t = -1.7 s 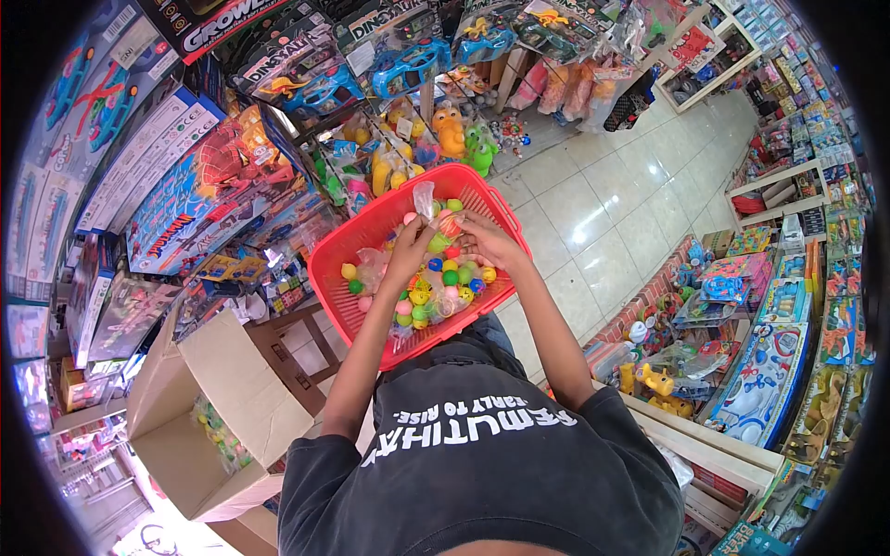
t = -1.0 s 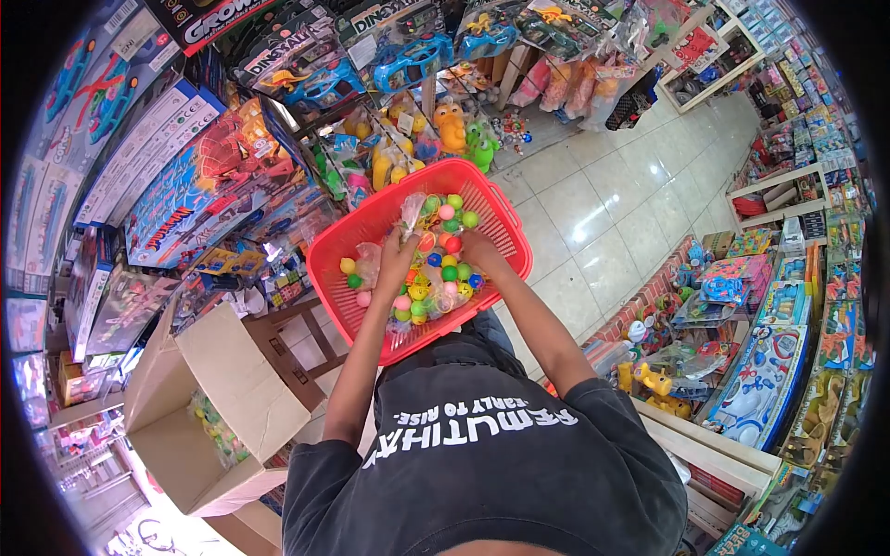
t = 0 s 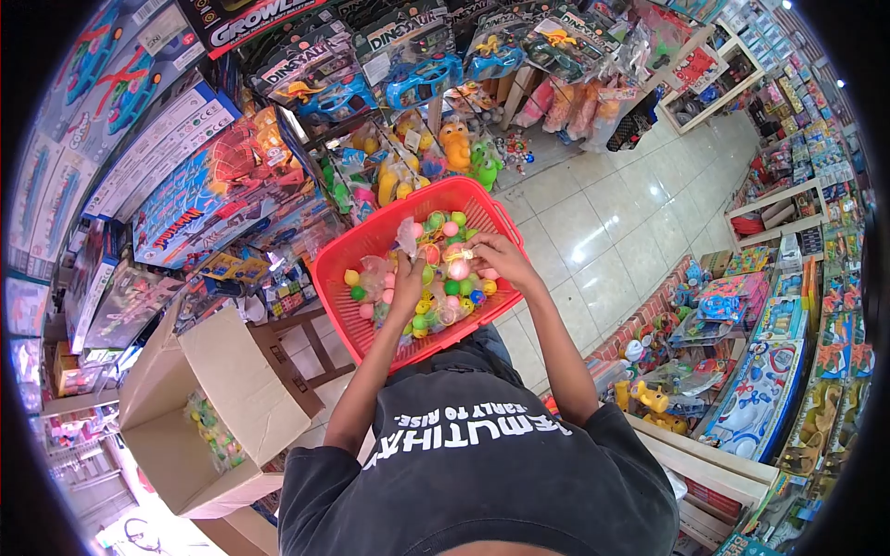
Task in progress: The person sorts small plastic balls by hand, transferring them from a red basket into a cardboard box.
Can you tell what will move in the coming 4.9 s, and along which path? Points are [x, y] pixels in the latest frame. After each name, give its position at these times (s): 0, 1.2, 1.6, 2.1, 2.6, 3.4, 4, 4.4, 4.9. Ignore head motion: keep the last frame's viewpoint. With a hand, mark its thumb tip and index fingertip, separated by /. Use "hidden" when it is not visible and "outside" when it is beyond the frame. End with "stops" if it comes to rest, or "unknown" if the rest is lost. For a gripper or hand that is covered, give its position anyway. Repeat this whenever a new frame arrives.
bag of orange-striped and green balls: [424, 257] [430, 375] [419, 426] [363, 503] [300, 546] [175, 491] [160, 437] [169, 431] [183, 428]
bag of pink balls: [458, 264] [451, 385] [433, 437] [372, 508] [317, 546] [173, 480] [222, 403] [257, 414] [266, 411]
left hand: [420, 253]/[414, 243] [423, 365]/[436, 360] [403, 424]/[412, 405] [357, 508]/[354, 494] [290, 555]/[282, 541] [173, 498]/[165, 486] [157, 442]/[156, 432] [164, 436]/[166, 427] [177, 433]/[184, 424]
right hand: [475, 252]/[468, 252] [464, 375]/[447, 371] [443, 423]/[428, 417] [372, 495]/[361, 483] [316, 538]/[309, 525] [180, 468]/[177, 461] [226, 405]/[229, 395] [258, 411]/[260, 401] [273, 408]/[266, 401]

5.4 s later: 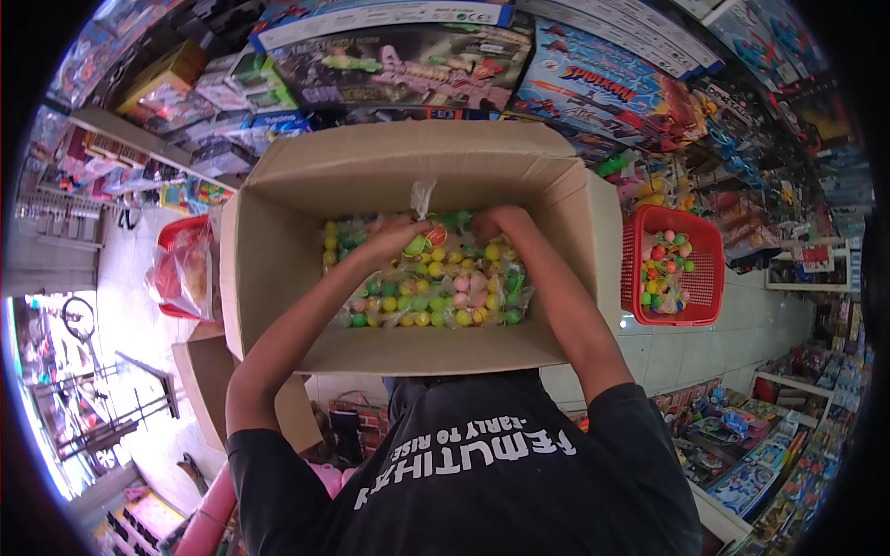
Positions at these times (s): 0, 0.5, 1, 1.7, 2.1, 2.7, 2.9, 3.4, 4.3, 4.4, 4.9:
bag of orange-striped and green balls: [424, 238] [466, 237] [468, 249] [463, 258] [461, 260] [464, 260] [466, 262] [440, 283] hidden hidden hidden
left hand: [434, 223]/[428, 222] [474, 252]/[473, 232] [470, 270]/[464, 236] [464, 279]/[463, 258] [460, 280]/[447, 257] [465, 283]/[453, 255] [462, 285]/[454, 255] [424, 297]/[430, 277] [388, 370]/[386, 372] [401, 367]/[399, 367] [511, 373]/[505, 370]
right hand: [478, 252]/[476, 237] [474, 258]/[471, 247] [478, 254]/[481, 248] [478, 271]/[478, 258] [479, 274]/[477, 263] [485, 277]/[479, 265] [491, 276]/[483, 262] [476, 280]/[472, 260] [492, 379]/[490, 376] [505, 384]/[503, 381] [559, 405]/[556, 406]

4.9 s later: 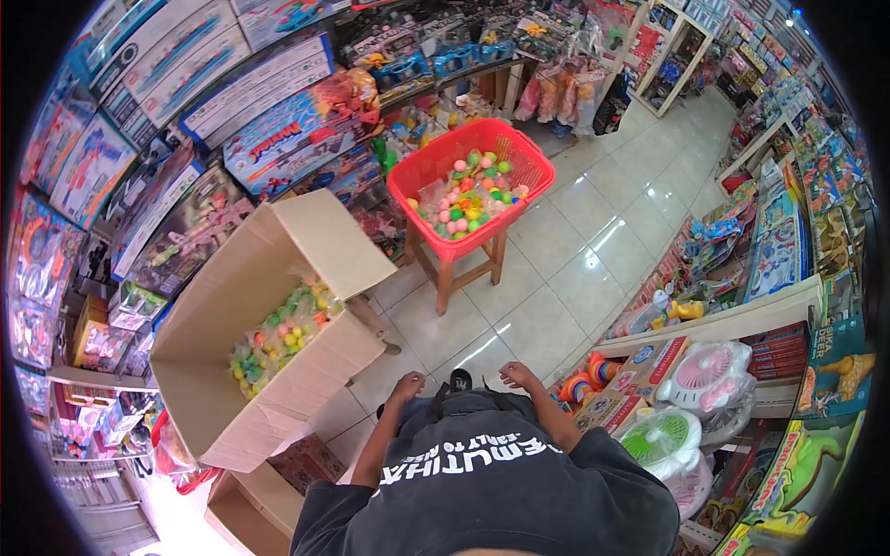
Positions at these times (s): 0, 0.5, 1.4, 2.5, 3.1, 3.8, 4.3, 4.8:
bag with bright orange ball: hidden hidden hidden hidden [495, 183] [482, 164] [481, 160] [465, 175]
left hand: [424, 376]/[424, 378] [484, 311]/[484, 306] [486, 209]/[490, 193] [484, 196]/[477, 192] [482, 191]/[472, 179] [492, 172]/[487, 161] [490, 165]/[486, 167] [459, 168]/[460, 177]
right hand: [499, 370]/[500, 373] [522, 336]/[517, 339] [515, 170]/[512, 172] [504, 182]/[502, 181] [509, 180]/[505, 177] [502, 165]/[496, 158] [489, 155]/[484, 151] [489, 178]/[491, 162]

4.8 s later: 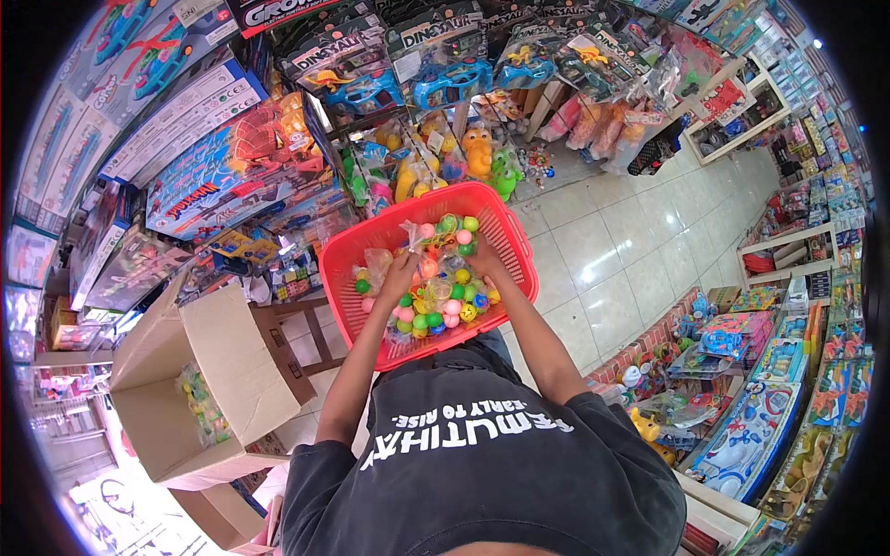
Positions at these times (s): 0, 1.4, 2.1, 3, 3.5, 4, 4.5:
bag with bright orange ball: [424, 260] [442, 290] [436, 388] [295, 521] [225, 521] [155, 459] [157, 393]
bag of green balls: [464, 250] [468, 282] [448, 429] outside outside [136, 457] [147, 384]
left hand: [417, 253]/[420, 259] [440, 278]/[451, 272] [429, 380]/[436, 372] [283, 522]/[286, 509] [215, 521]/[221, 515] [146, 457]/[153, 451] [149, 384]/[161, 386]
right hand: [463, 254]/[473, 228] [461, 283]/[461, 267] [454, 378]/[434, 348] [295, 511]/[280, 496] [232, 503]/[220, 485] [178, 412]/[182, 403] [199, 360]/[196, 352]

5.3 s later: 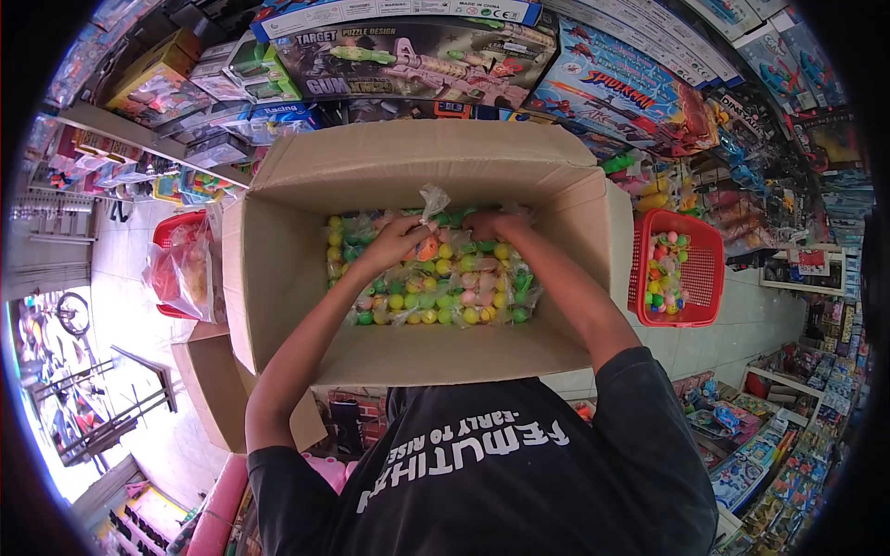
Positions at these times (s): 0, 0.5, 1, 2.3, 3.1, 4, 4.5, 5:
bag with bright orange ball: [427, 243] [441, 241] [452, 237] [473, 227] [476, 232] stops
bag of green balls: [456, 221] [479, 217] hidden hidden hidden hidden hidden hidden
left hand: [435, 227]/[436, 236] [444, 226]/[448, 235] [459, 220]/[460, 229] [474, 238]/[470, 231] [472, 245]/[476, 228] [472, 266]/[463, 254] [454, 268]/[462, 255] [398, 419]/[416, 408]
right hand: [475, 241]/[465, 234] [485, 252]/[476, 245] [485, 236]/[479, 232] [484, 231]/[488, 226] [490, 241]/[494, 235] [487, 241]/[491, 237] [509, 251]/[495, 232] [492, 448]/[478, 421]

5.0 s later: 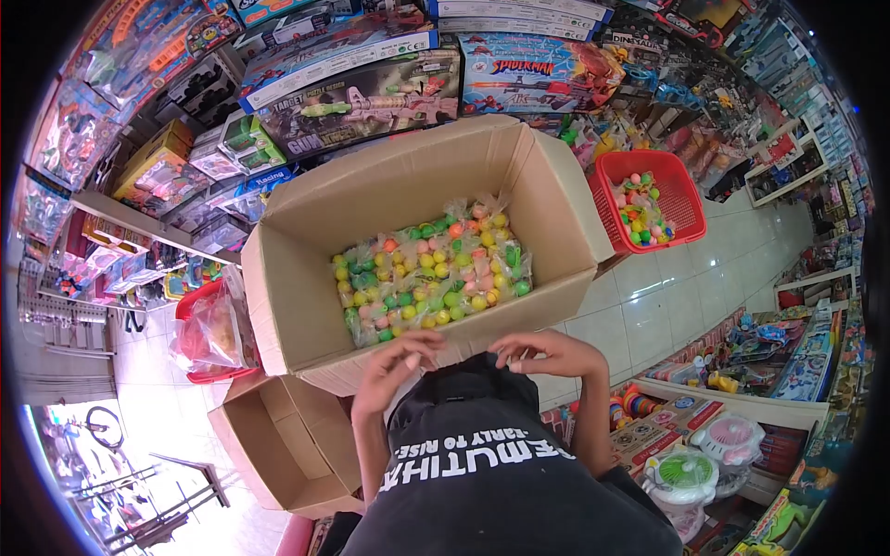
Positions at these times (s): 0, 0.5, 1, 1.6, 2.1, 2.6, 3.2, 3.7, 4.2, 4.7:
left hand: [416, 354]/[431, 344] [424, 382]/[424, 386] [455, 370]/[451, 374] [573, 326]/[571, 328] [683, 265]/[681, 269] [664, 190]/[663, 190] [650, 201]/[651, 191] [651, 199]/[648, 193] [673, 200]/[668, 184] [651, 199]/[647, 191]
right hand: [517, 366]/[496, 348] [498, 366]/[496, 364] [551, 373]/[550, 375] [616, 361]/[612, 363] [648, 317]/[642, 317] [703, 215]/[695, 217] [644, 199]/[644, 194] [658, 193]/[657, 192] [671, 198]/[667, 196] [661, 197]/[654, 193]

